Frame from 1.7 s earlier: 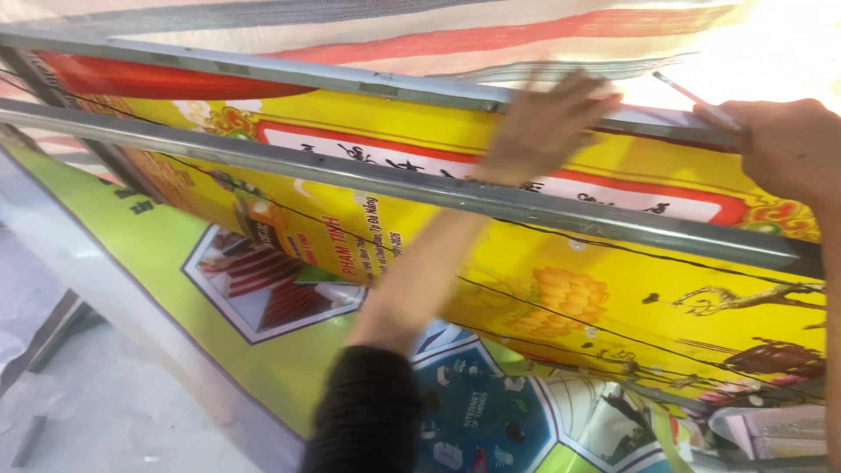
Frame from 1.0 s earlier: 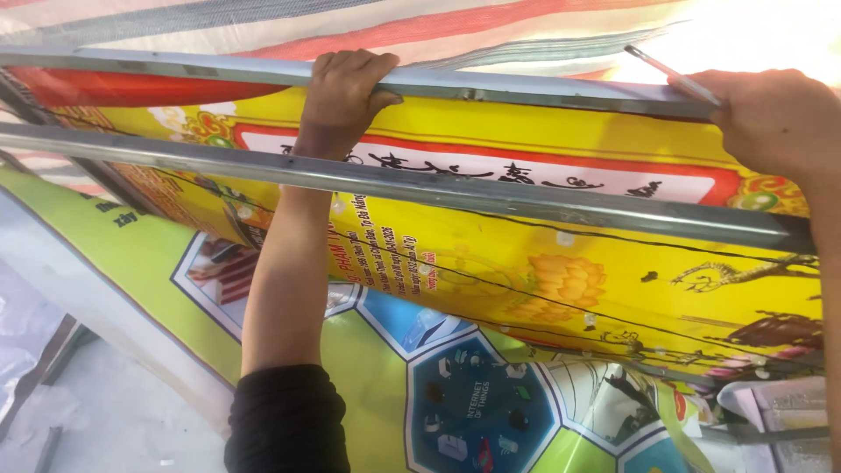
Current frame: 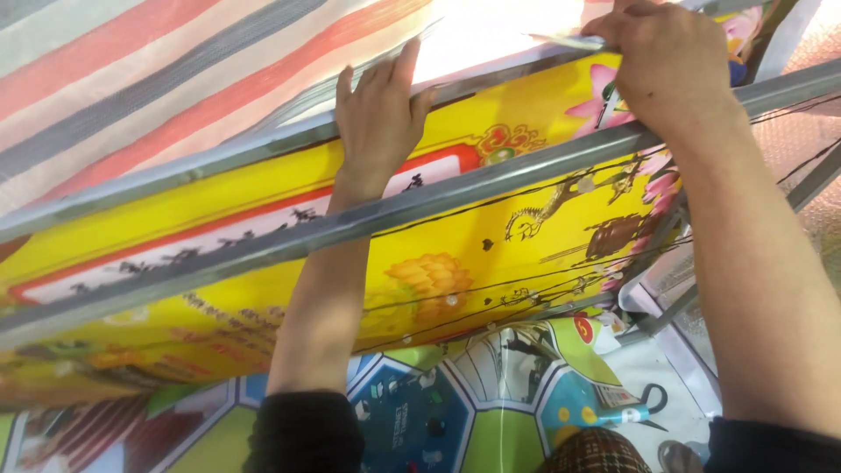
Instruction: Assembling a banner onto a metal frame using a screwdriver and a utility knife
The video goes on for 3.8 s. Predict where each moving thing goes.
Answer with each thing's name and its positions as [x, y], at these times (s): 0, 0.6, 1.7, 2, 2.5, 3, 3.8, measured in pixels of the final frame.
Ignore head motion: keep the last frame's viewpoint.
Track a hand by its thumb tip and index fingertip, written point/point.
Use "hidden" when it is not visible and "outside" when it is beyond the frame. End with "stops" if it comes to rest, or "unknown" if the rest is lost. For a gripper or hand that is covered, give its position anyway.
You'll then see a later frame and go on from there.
blue-handled screwdriver: [591, 45] [606, 45] [568, 47] [571, 52] [656, 84] [571, 362] [566, 386]
left hand: [430, 98]/[411, 51] [460, 97]/[449, 76] [517, 74]/[517, 69] [525, 46]/[524, 47] [452, 208]/[453, 195] [493, 339]/[500, 328] [500, 384]/[508, 374]
right hand: [622, 49]/[597, 30] [648, 71]/[599, 24] [612, 70]/[573, 45] [608, 72]/[576, 51] [690, 40]/[662, 10] [513, 355]/[504, 339] [517, 370]/[516, 366]

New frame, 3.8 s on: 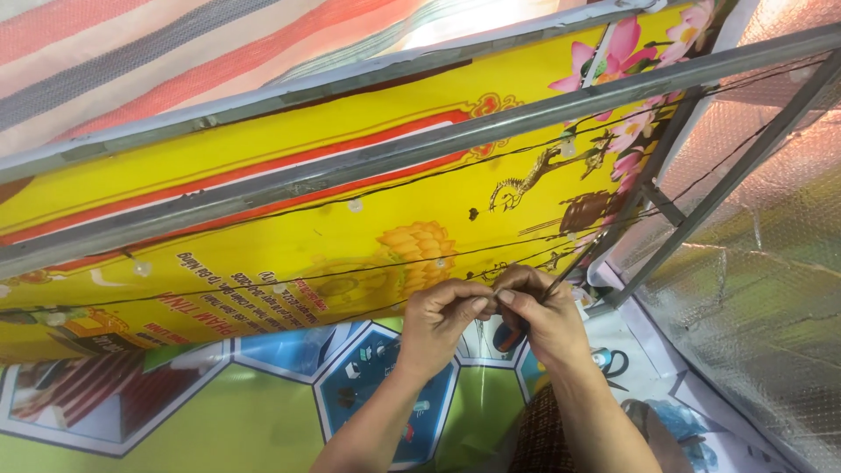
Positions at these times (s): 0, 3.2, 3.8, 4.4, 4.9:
blue-handled screwdriver: [541, 298] [596, 426] [609, 405] stops
brown cloth rag: hidden [621, 306] [668, 370] [708, 317] [716, 290]
right hand: [499, 294]/[498, 292] [579, 406]/[577, 407] [626, 399]/[627, 393] [692, 400]/[701, 391] [643, 412]/[645, 410]

